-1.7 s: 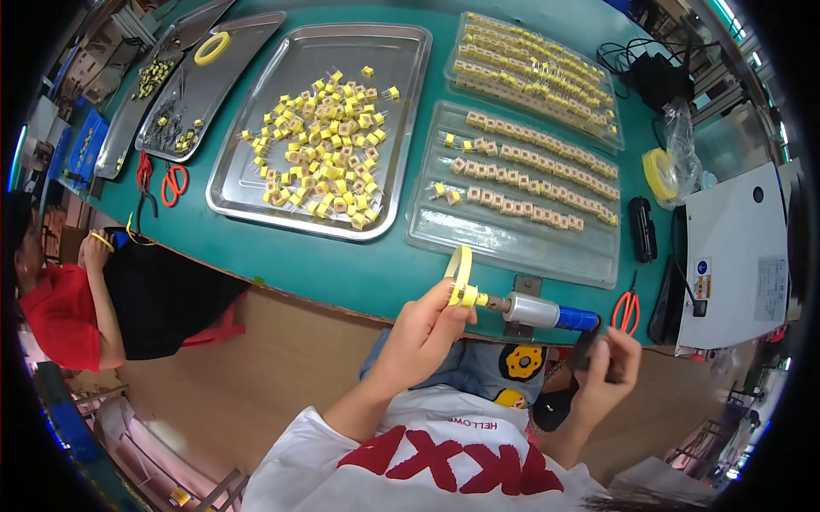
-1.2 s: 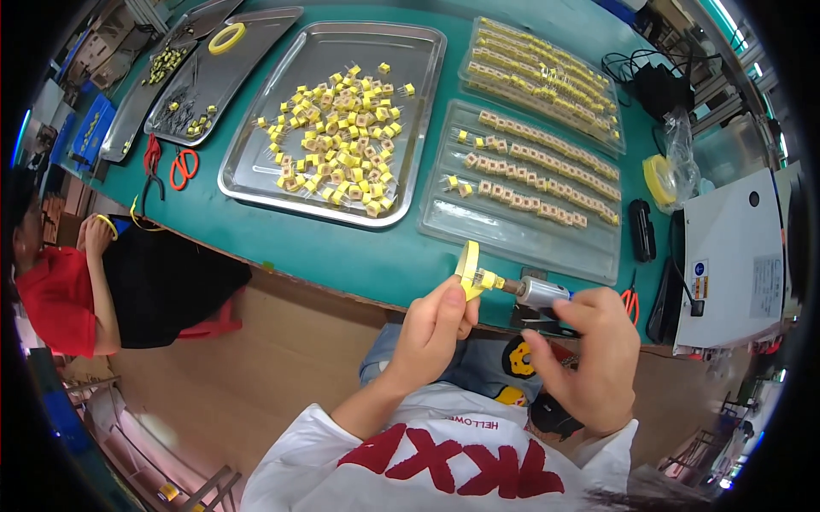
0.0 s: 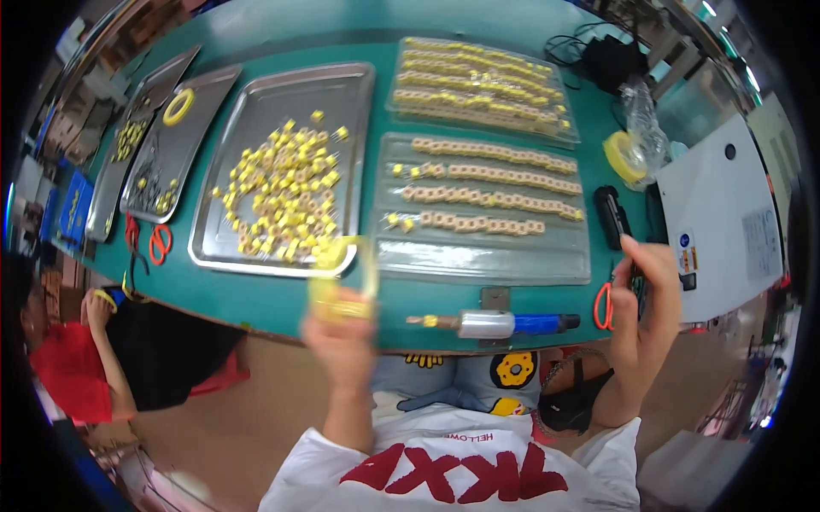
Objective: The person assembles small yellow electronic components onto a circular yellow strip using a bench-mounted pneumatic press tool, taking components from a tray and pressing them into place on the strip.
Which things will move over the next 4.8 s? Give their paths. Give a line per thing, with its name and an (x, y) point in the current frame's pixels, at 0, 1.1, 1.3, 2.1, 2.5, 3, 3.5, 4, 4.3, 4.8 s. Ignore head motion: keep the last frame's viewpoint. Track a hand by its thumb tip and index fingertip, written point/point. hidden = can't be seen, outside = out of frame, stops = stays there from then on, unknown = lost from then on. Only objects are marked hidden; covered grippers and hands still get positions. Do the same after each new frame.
yellow tape roll: (343, 279) (441, 376) (434, 373) (413, 372) (413, 375) (421, 369) (413, 369) (413, 371) (413, 369) (424, 366)
black thread snips: (639, 289) (532, 386) (522, 393) (512, 382) (512, 383) (510, 390) (509, 382) (508, 385) (506, 385) (509, 419)
small yellow pinned coil: (538, 228) (464, 410) (466, 414) (470, 406) (472, 409) (464, 412) (467, 405) (465, 403) (464, 401) (454, 401)
left hand: (361, 310)/(355, 293) (469, 427)/(471, 398) (479, 423)/(474, 396) (472, 402)/(475, 386) (476, 397)/(478, 387) (477, 417)/(475, 390) (469, 403)/(470, 383) (470, 402)/(471, 382) (469, 399)/(469, 379) (471, 415)/(461, 382)
right hand: (608, 288)/(625, 244) (494, 394)/(488, 372) (490, 408)/(485, 393) (481, 403)/(472, 391) (484, 405)/(474, 393) (476, 422)/(468, 400) (480, 413)/(468, 395) (479, 414)/(466, 393) (479, 410)/(466, 389) (478, 404)/(474, 384)

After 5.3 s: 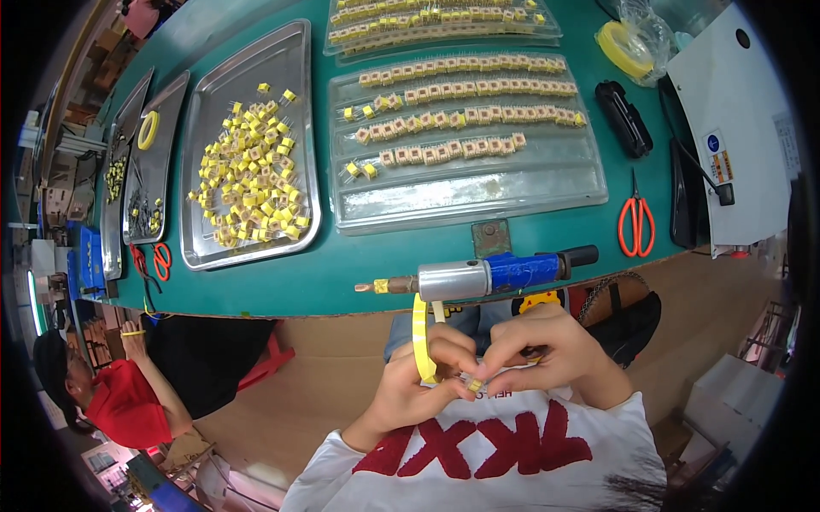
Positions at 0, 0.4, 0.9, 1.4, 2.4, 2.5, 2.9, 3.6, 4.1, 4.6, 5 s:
yellow tape roll: (427, 337) (410, 338) (408, 337) (416, 335) (417, 332) (418, 330) (306, 291) (339, 260) (365, 311) (382, 304) (403, 293)
black thread snips: (528, 358) (517, 351) (512, 353) (521, 345) (519, 349) (518, 348) (512, 341) (522, 342) (448, 349) (420, 408) (437, 255)
small yellow pinned coil: (474, 385) (476, 371) (476, 374) (482, 369) (464, 376) (461, 376) (346, 306) (374, 287) stops
left hand: (480, 388)/(475, 365) (480, 372)/(471, 354) (480, 373)/(470, 356) (482, 371)/(470, 351) (473, 378)/(461, 355) (471, 381)/(460, 357) (386, 302)/(359, 291) (407, 291)/(382, 269) (421, 343)/(411, 300) (424, 343)/(436, 312) (403, 319)/(450, 332)
right hand: (489, 390)/(484, 372) (484, 374)/(477, 351) (487, 377)/(474, 351) (485, 382)/(477, 352) (487, 384)/(467, 352) (482, 384)/(460, 353) (478, 365)/(461, 332) (483, 352)/(475, 343) (408, 345)/(393, 314) (412, 351)/(394, 340) (389, 282)/(392, 268)

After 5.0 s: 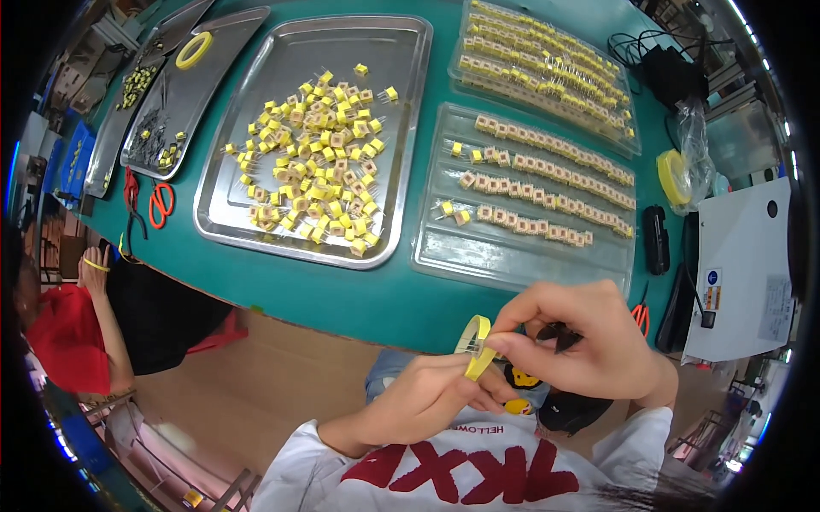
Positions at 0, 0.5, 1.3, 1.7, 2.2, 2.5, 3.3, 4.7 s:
yellow tape roll: (474, 347) (463, 331) (473, 330) (478, 320) (465, 354) (466, 341) (474, 326) (463, 331)
black thread snips: (557, 335) (541, 310) (561, 340) (537, 340) (600, 394) (670, 357) (629, 333) (641, 307)
black winder crank handle: hidden hidden hidden hidden (591, 376) (634, 348) (620, 332) (607, 309)
left hand: (479, 373)/(502, 387) (475, 361)/(500, 364) (483, 372)/(493, 366) (484, 361)/(498, 360) (466, 391)/(470, 389) (462, 377)/(471, 381) (483, 356)/(484, 356) (470, 365)/(473, 374)
right hand: (503, 346)/(509, 335) (491, 343)/(499, 340) (506, 368)/(501, 347) (503, 358)/(503, 333) (592, 388)/(600, 369) (657, 349)/(659, 334) (597, 345)/(610, 330) (613, 321)/(624, 307)

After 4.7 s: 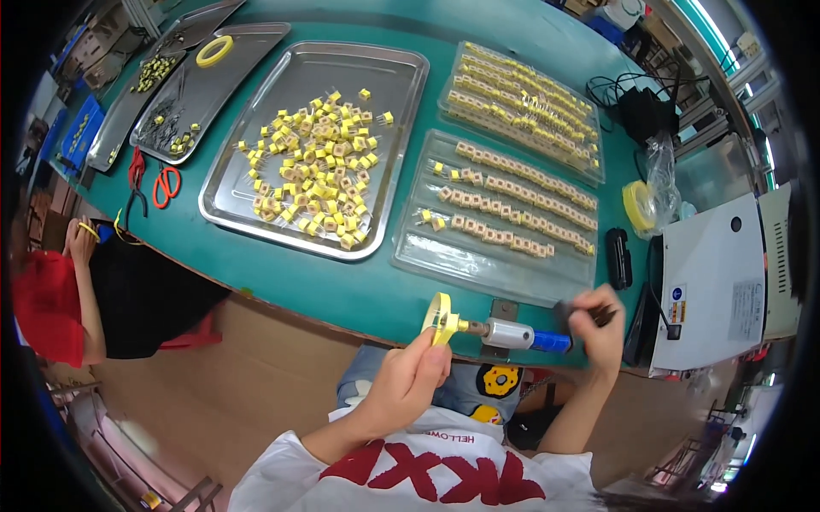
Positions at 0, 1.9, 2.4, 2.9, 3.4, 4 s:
yellow tape roll: (437, 320) (436, 313) (401, 281) (201, 238) (412, 358) (403, 349)
black thread snips: (602, 314) hidden (624, 300) (567, 265) (564, 401) (452, 386)
small yellow pinned coil: (450, 323) (450, 323) (444, 319) (208, 247) hidden hidden
small yellow pinned coil: (550, 251) (550, 251) (550, 251) (554, 251) (496, 388) hidden
black winder crank handle: (569, 312) (571, 340) stops
left hand: (442, 350)/(444, 362) (437, 335)/(439, 363) (438, 320)/(433, 307) (206, 256)/(208, 238) (437, 392)/(446, 386) (383, 374)/(408, 371)
right hand: (575, 325)/(586, 314) (492, 360)/(481, 343) (596, 286)/(608, 255) (554, 265)/(562, 247) (532, 386)/(533, 376) (454, 390)/(454, 385)

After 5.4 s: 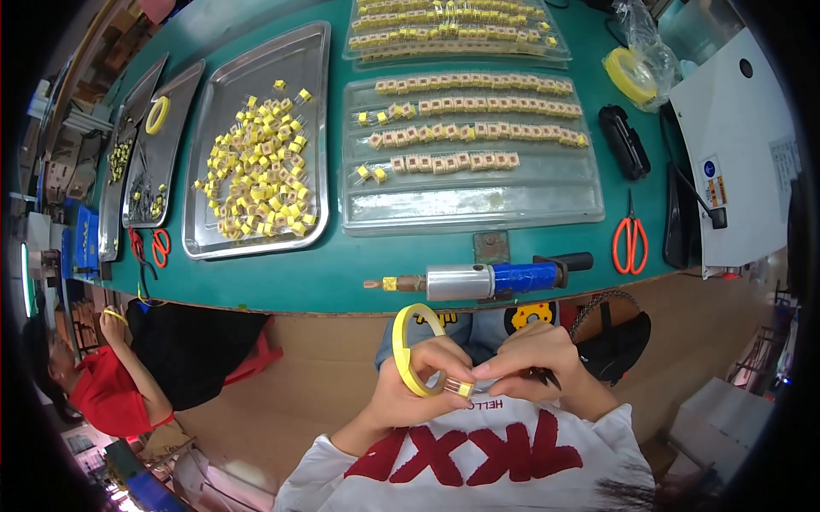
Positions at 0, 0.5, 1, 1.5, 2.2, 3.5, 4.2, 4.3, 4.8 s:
yellow tape roll: (419, 349) (401, 352) (381, 360) (378, 358) (380, 349) (409, 344) (389, 347) stops
black thread snips: (543, 375) (516, 368) (516, 362) (514, 359) (519, 350) (548, 366) (511, 359) stops
small yellow pinned coil: (464, 389) (473, 389) (472, 376) (472, 375) (468, 373) (461, 384) (465, 375) (464, 375) (457, 379)
left hand: (471, 405)/(466, 376) (470, 389)/(475, 374) (461, 377)/(464, 364) (460, 371)/(465, 361) (465, 375)/(460, 356) (465, 395)/(459, 370) (461, 374)/(459, 358) (460, 372)/(459, 358) (460, 378)/(451, 363)
right hand: (482, 398)/(476, 372) (481, 393)/(476, 376) (474, 376)/(467, 363) (474, 376)/(466, 358) (476, 381)/(465, 363) (482, 391)/(469, 370) (474, 372)/(467, 354) (474, 374)/(466, 355) (477, 383)/(461, 355)

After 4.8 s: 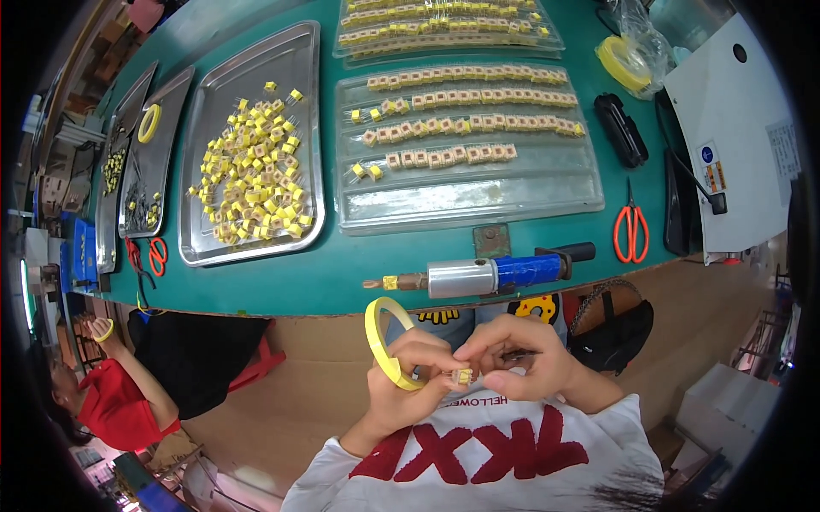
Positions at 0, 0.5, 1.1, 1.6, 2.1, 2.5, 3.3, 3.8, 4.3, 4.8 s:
yellow tape roll: (392, 343) (397, 342) (389, 345) (388, 347) (390, 338) (324, 313) (348, 279) (388, 345) (393, 299) (411, 303)
black thread snips: (518, 357) (528, 357) (506, 358) (506, 359) (505, 355) (489, 343) (491, 346) (464, 357) (443, 353) (447, 239)
small yellow pinned coil: (463, 376) (463, 375) (470, 371) (471, 370) (448, 377) (384, 323) (390, 287) stops
left hand: (466, 375)/(456, 360) (467, 376)/(458, 358) (466, 369)/(460, 354) (464, 368)/(459, 354) (457, 375)/(447, 358) (408, 324)/(387, 310) (418, 297)/(400, 268) (443, 383)/(440, 360) (422, 328)/(454, 310) (400, 321)/(462, 356)
right hand: (483, 379)/(466, 351) (484, 380)/(464, 352) (476, 387)/(471, 349) (477, 385)/(472, 354) (461, 386)/(447, 353) (454, 375)/(438, 339) (445, 353)/(433, 345) (423, 380)/(410, 356) (406, 324)/(394, 312) (401, 276)/(407, 267)

